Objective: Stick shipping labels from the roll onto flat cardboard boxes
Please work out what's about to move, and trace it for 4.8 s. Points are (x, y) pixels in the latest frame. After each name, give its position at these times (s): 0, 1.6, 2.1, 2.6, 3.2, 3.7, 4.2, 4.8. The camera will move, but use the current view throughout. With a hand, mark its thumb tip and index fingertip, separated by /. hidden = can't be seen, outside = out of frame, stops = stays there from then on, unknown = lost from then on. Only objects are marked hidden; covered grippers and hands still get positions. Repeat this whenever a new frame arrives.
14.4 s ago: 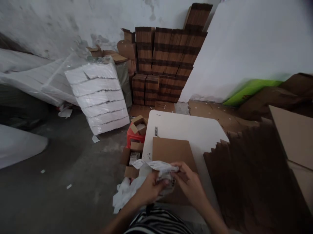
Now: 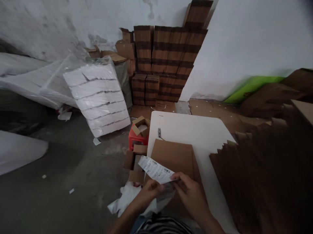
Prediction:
strip of white shipping labels: (157, 177) (147, 167) (162, 181) (158, 177) (154, 174) (156, 170) (163, 190) hidden
flat brown cardboard box: hidden (181, 171) (181, 171) (181, 171) (184, 171) (219, 166) outside outside
white shipping label: hidden hidden (162, 169) (197, 152) (177, 161) hidden hidden hidden
white shipping label: hidden hidden hidden hidden hidden hidden (157, 166) (169, 166)
left hand: (163, 180)/(170, 182) (148, 164)/(146, 154) (153, 165)/(167, 176) unknown

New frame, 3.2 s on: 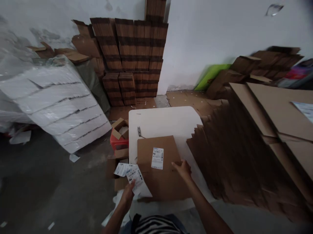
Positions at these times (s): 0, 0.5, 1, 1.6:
strip of white shipping labels: (135, 179) (132, 177) (137, 199) hidden
flat brown cardboard box: (162, 168) (184, 158) (259, 122) (259, 122)
white shipping label: hidden hidden (129, 175) (139, 172)
left hand: (137, 180)/(140, 177) (132, 176)/(132, 168) (131, 179)/(143, 183) unknown

